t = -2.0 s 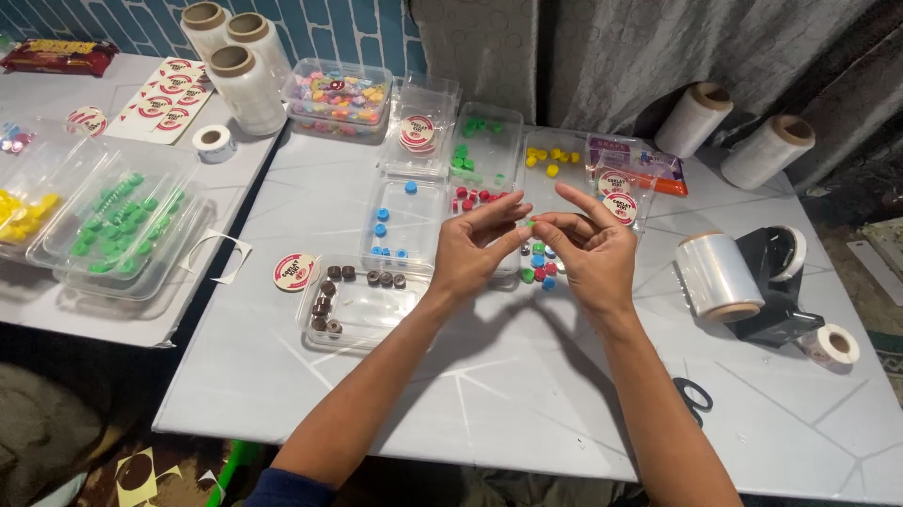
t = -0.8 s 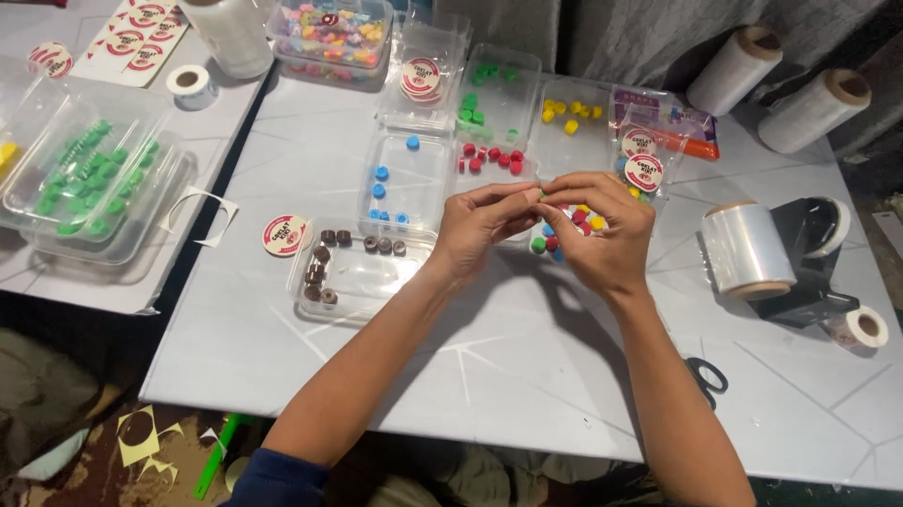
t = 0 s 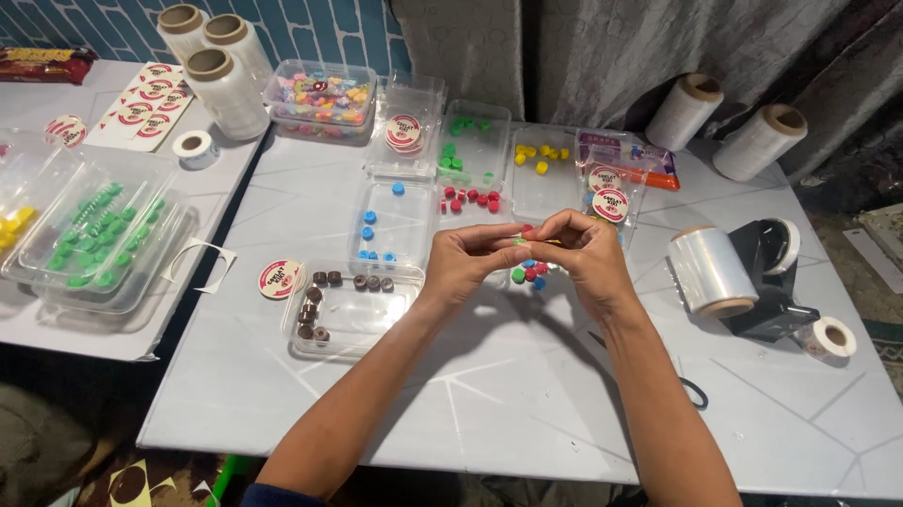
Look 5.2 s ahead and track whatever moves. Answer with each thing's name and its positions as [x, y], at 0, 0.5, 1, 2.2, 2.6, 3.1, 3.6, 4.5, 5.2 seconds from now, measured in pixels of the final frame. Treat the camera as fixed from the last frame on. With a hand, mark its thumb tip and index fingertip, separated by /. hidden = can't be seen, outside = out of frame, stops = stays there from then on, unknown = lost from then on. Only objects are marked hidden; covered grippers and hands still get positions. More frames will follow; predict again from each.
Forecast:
small green candy: [518, 241] [524, 239] hidden [507, 224] [508, 225] [508, 227] [497, 221] hidden [511, 231]
left hand: [534, 255]/[522, 224] [521, 236]/[515, 224] [525, 238]/[518, 225] [517, 230]/[508, 219] [504, 221]/[503, 220] [511, 224]/[500, 205] [495, 218]/[492, 202] [508, 234]/[510, 216] [523, 236]/[511, 220]
right hand: [520, 252]/[537, 239] [512, 267]/[518, 224] [525, 236]/[525, 225] [522, 239]/[527, 197] [530, 255]/[548, 201] [517, 227]/[553, 177] [519, 236]/[533, 184] [516, 230]/[514, 233] [515, 221]/[516, 227]

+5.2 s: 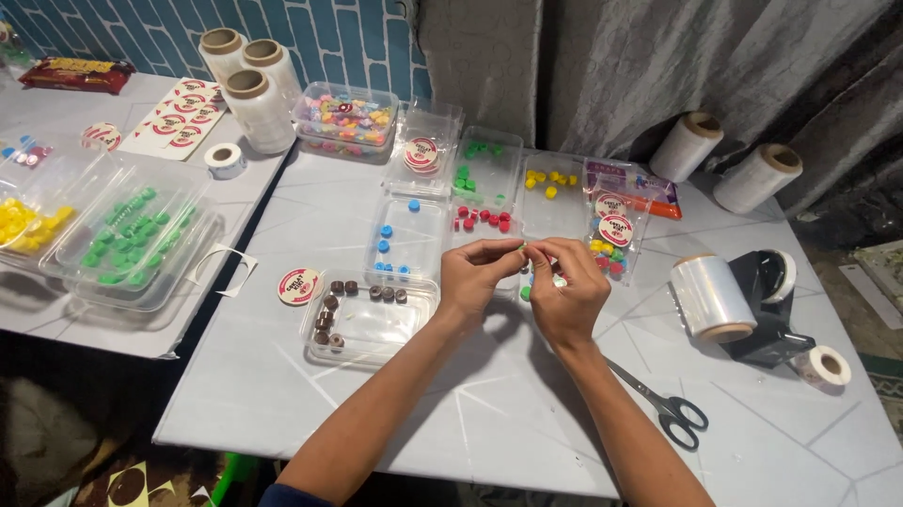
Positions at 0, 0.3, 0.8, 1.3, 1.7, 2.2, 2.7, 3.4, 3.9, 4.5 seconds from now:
left hand: [534, 256]/[523, 240] [515, 245]/[512, 237] [514, 235]/[509, 221] [517, 246]/[511, 236] [520, 254]/[517, 241] [530, 265]/[528, 242] [525, 262]/[520, 234] [521, 253]/[514, 226] [528, 259]/[520, 231] [529, 257]/[523, 238]
right hand: [528, 242]/[529, 247] [522, 254]/[519, 242] [527, 267]/[529, 227] [512, 256]/[519, 246] [519, 260]/[522, 251] [524, 260]/[527, 250] [519, 250]/[518, 245] [512, 276]/[521, 231] [515, 272]/[524, 235] [524, 254]/[527, 238]

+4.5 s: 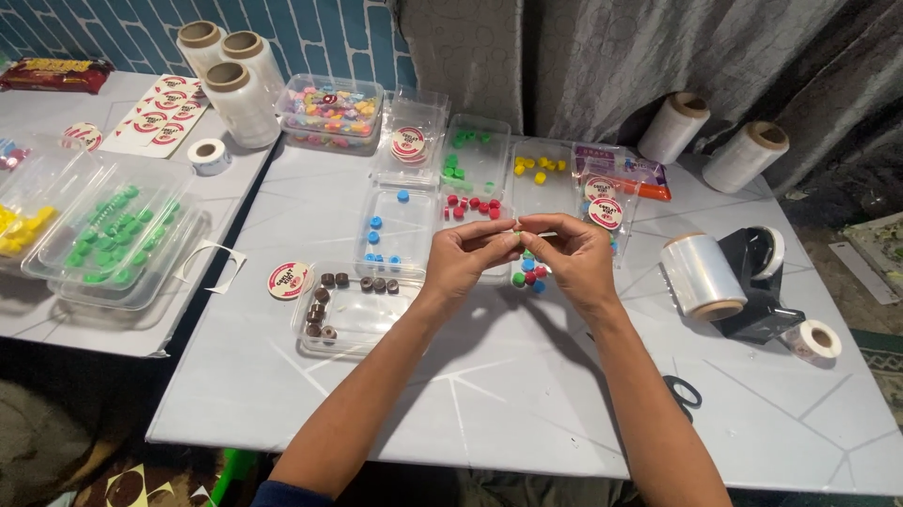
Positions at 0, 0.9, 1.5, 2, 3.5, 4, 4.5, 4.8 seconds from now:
small green candy: [516, 234] [513, 233] [513, 238] [530, 259] [557, 284] [556, 284] [555, 277] [558, 274]
left hand: [520, 239]/[514, 221] [522, 243]/[514, 217] [518, 249]/[513, 221] [533, 260]/[534, 248] [555, 290]/[557, 277] [561, 295]/[557, 276] [560, 287]/[555, 267] [560, 284]/[554, 264]
right hand: [515, 237]/[517, 221] [519, 235]/[519, 220] [516, 237]/[516, 220] [717, 281]/[720, 270] [787, 315]/[798, 309] [773, 332]/[802, 333] [636, 307]/[655, 280] [569, 283]/[591, 268]

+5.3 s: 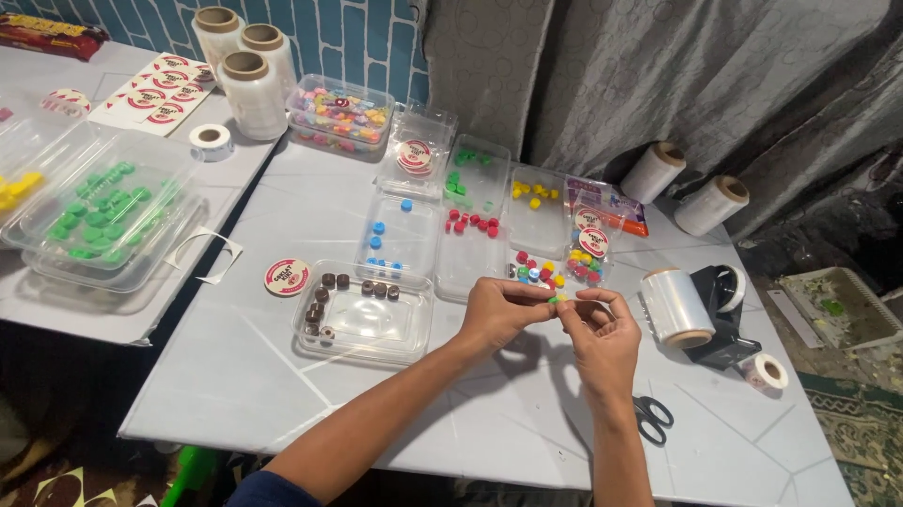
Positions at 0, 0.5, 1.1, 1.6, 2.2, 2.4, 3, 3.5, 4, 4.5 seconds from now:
right hand: [557, 305]/[577, 294] [555, 309]/[575, 295] [557, 310]/[575, 296] [556, 311]/[578, 292] [562, 302]/[560, 294] [563, 300]/[560, 294] [553, 321]/[559, 299] [543, 321]/[557, 298] [539, 326]/[571, 286] [548, 323]/[570, 288]

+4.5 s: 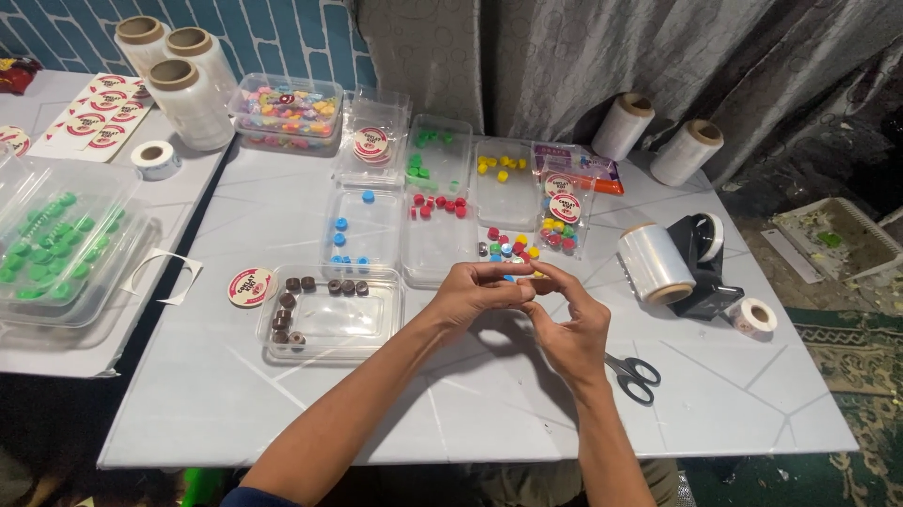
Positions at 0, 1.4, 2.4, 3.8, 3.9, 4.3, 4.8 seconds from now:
small green candy: hidden hidden [531, 292] hidden hidden hidden [522, 258]
left hand: [532, 296]/[531, 266] [532, 297]/[531, 266] [533, 284]/[532, 265] [511, 254]/[507, 228] [502, 246]/[499, 221] [511, 258]/[504, 231] [504, 241]/[505, 230]
right hand: [516, 299]/[532, 261] [519, 302]/[538, 255] [518, 296]/[556, 244] [505, 262]/[504, 215] [499, 258]/[501, 209] [510, 267]/[515, 227] [522, 265]/[522, 256]

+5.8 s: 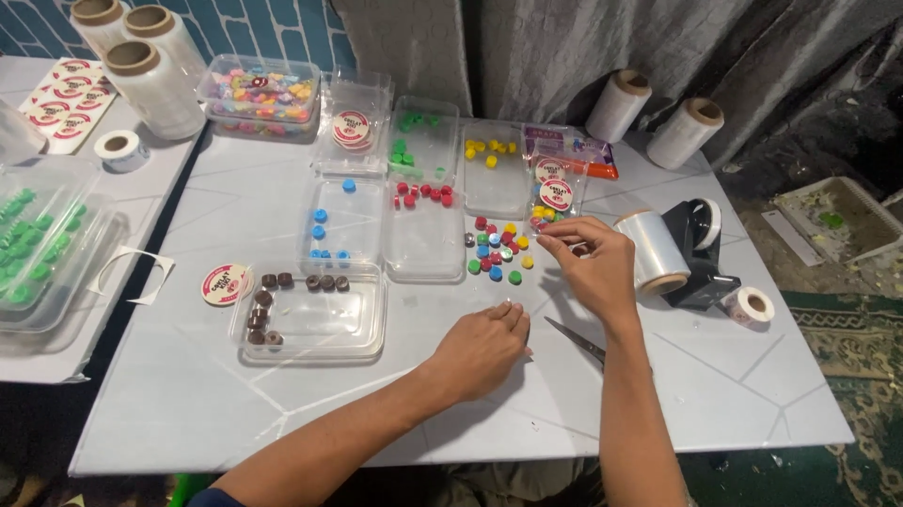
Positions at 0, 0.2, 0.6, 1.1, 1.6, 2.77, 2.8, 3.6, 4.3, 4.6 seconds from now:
small piece of clear plastic film: hidden [546, 304] [526, 254] [519, 254] [501, 257] [507, 242] stops
left hand: [519, 348]/[527, 317] [534, 315]/[542, 306] [490, 238]/[515, 245] [483, 232]/[513, 237] [482, 227]/[501, 204] [483, 254]/[474, 189] [482, 252]/[473, 188] [507, 269]/[508, 220] [486, 249]/[495, 217] [490, 250]/[500, 220]
right hand: [539, 237]/[541, 229] [549, 226]/[553, 219] [579, 212]/[529, 240] [526, 249]/[527, 245] [504, 281]/[504, 271] [526, 243]/[521, 220] [520, 250]/[519, 220] [502, 265]/[506, 256] [547, 272]/[555, 253] [628, 365]/[618, 351]

